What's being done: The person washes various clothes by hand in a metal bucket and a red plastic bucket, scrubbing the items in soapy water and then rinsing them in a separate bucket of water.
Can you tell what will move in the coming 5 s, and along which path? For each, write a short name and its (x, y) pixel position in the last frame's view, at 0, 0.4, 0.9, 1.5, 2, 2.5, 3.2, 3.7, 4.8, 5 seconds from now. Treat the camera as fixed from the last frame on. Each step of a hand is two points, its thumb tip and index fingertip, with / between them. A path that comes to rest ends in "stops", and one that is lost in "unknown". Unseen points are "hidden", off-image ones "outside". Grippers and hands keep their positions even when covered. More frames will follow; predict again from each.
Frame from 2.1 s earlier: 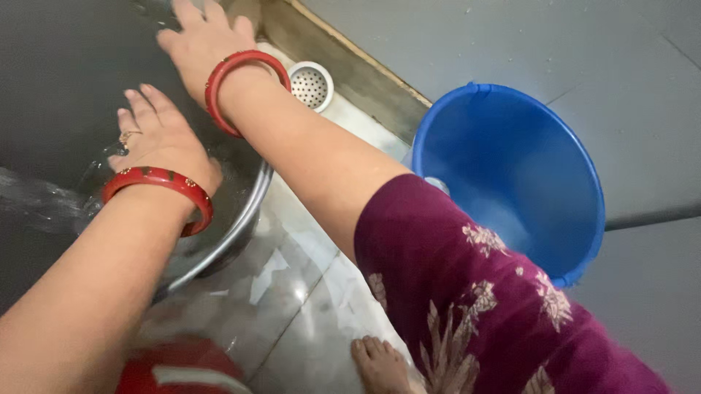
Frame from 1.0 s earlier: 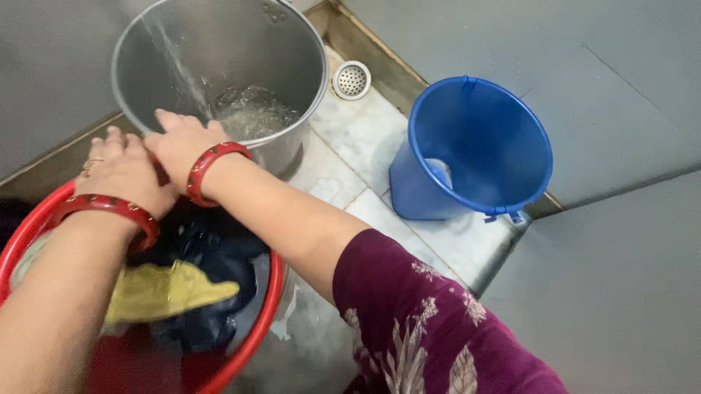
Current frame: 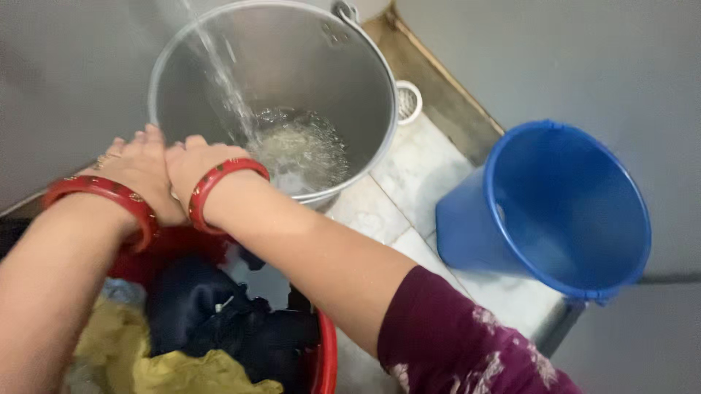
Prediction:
navy and yellow clothes bundle: (208, 345) (208, 345) (180, 326) (209, 295) (193, 301) (222, 264) (124, 209) (132, 265) (22, 254) (78, 277)
left hand: (199, 210)/(148, 123) (149, 303)/(71, 220) (143, 381)/(52, 292) (183, 344)/(178, 299) (216, 338)/(80, 250) (226, 355)/(176, 278) (183, 298)/(98, 248) (106, 264)/outside outside outside/(42, 230)
right hand: (180, 182)/(180, 158) (212, 275)/(170, 237) (182, 354)/(139, 311) (226, 316)/(213, 292) (147, 235)/(113, 213) (243, 375)/(212, 280) (85, 183)/(82, 183) (182, 202)/(195, 228) (206, 169)/(101, 220) (170, 198)/(103, 228)

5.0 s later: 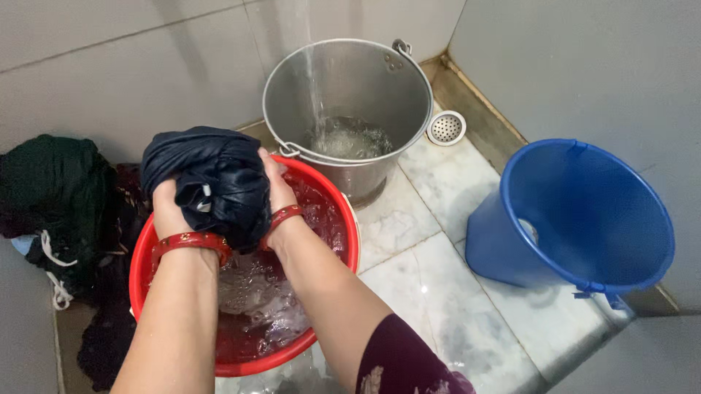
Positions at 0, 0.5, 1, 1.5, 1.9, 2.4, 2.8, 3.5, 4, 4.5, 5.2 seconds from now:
blue plastic bucket: (576, 219) (576, 219) (576, 219) (495, 213) (448, 217) (466, 221) stops
navy and yellow clothes bundle: (208, 184) (356, 72) (435, 119) (417, 236) stops
pale green and magenta clothes bundle: (206, 231) (206, 231) (206, 231) (206, 231) (206, 231) (234, 236) (263, 244) (245, 173) (237, 154) (231, 181) (442, 244)
left hand: (166, 168)/(196, 153) (278, 59)/(305, 51) (425, 110)/(376, 113) (434, 230)/(425, 195) (367, 232)/(350, 177) (265, 296)/(229, 230) (233, 262)/(235, 246) (241, 223)/(211, 185) (204, 191)/(175, 163) (221, 184)/(193, 196) (344, 196)/(317, 162)
right hand: (266, 147)/(224, 163) (423, 48)/(381, 55) (494, 99)/(481, 114) (412, 213)/(417, 206) (345, 224)/(344, 201) (273, 267)/(246, 221) (288, 283)/(278, 231) (237, 167)/(234, 152) (280, 157)/(235, 186) (244, 171)/(242, 174) (393, 176)/(403, 162)

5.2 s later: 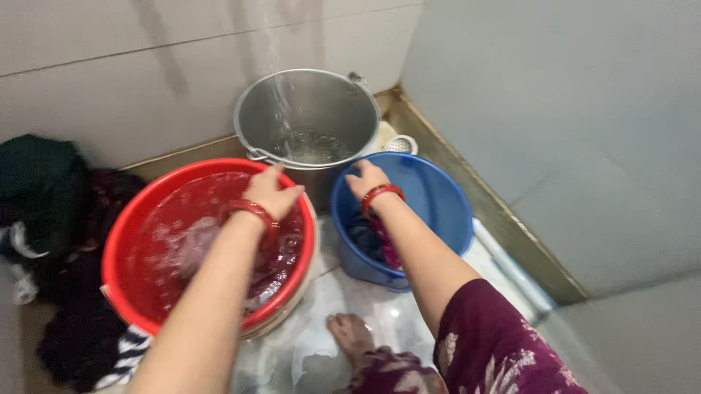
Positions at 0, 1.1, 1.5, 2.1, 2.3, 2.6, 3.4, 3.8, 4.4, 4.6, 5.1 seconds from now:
purple and white garment: hidden (290, 252) (187, 204) (218, 185) (210, 197) (227, 183) (392, 223) stops
black and white clothes bundle: hidden hidden hidden hidden hidden hidden (236, 261) (240, 270) (245, 268) (252, 272) (213, 236)
left hand: (301, 189)/(280, 162) (212, 306)/(193, 264) (230, 240)/(202, 202) (206, 177)/(179, 172) (206, 191)/(188, 186) (229, 177)/(208, 176) (199, 229)/(191, 211) (212, 245)/(204, 235) (213, 232)/(212, 225) (220, 230)/(222, 218) (186, 210)/(205, 215)
right hand: (345, 178)/(356, 168) (237, 269)/(231, 258) (182, 191)/(175, 175) (233, 167)/(219, 174) (226, 172)/(216, 178) (248, 158)/(243, 164) (258, 210)/(258, 201) (221, 261)/(222, 252) (248, 296)/(244, 291) (259, 298)/(253, 295) (216, 213)/(200, 213)

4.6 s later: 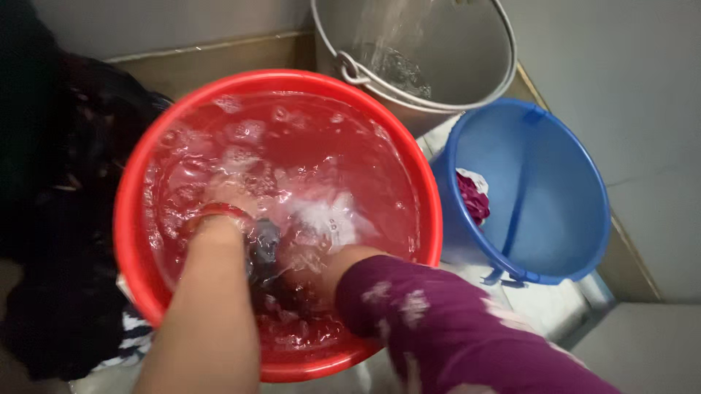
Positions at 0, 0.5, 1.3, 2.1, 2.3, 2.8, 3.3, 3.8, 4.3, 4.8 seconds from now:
blue plastic bucket: (524, 193) (524, 193) (524, 193) (524, 193) (524, 193) (466, 190) (533, 206) (528, 196) stops
black and white clothes bundle: (290, 241) (264, 202) (258, 126) (346, 97) (458, 115) (589, 221) stops
left hand: (250, 181)/(250, 162) (221, 154)/(239, 160) (195, 72)/(239, 65) (339, 54)/(319, 71) (471, 93)/(414, 103) (432, 188)/(404, 164) (506, 216)/(499, 183) (452, 162)/(447, 98) (418, 145)/(369, 66) (181, 153)/(99, 52)
right hand: (302, 277)/(290, 270) (272, 165)/(243, 162) (259, 40)/(277, 50) (355, 68)/(348, 82) (477, 84)/(468, 93) (445, 152)/(442, 139) (532, 186)/(535, 177) (481, 128)/(478, 103) (430, 127)/(413, 109) (241, 103)/(208, 85)

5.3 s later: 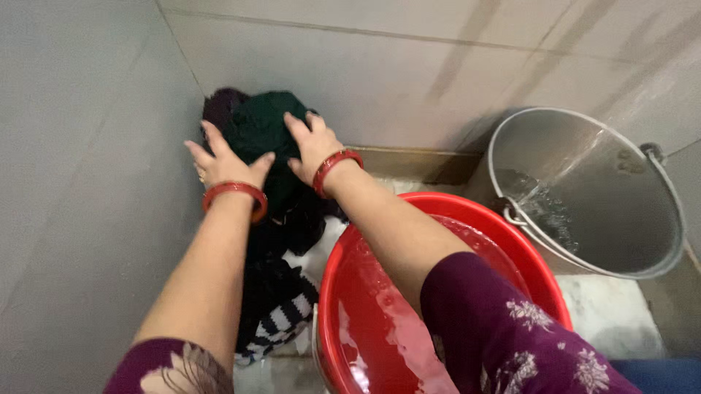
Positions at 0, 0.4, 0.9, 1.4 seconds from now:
dark green garment: (268, 137) (321, 170) (268, 261) (268, 261)
dark plum garment: (221, 109) (267, 137) hidden hidden
left hand: (275, 165)/(201, 125) (303, 197)/(268, 160) (281, 210)/(258, 173) (251, 199)/(211, 175)
right hand: (294, 170)/(289, 123) (343, 134)/(352, 124) (327, 183)/(318, 164) (308, 210)/(289, 190)

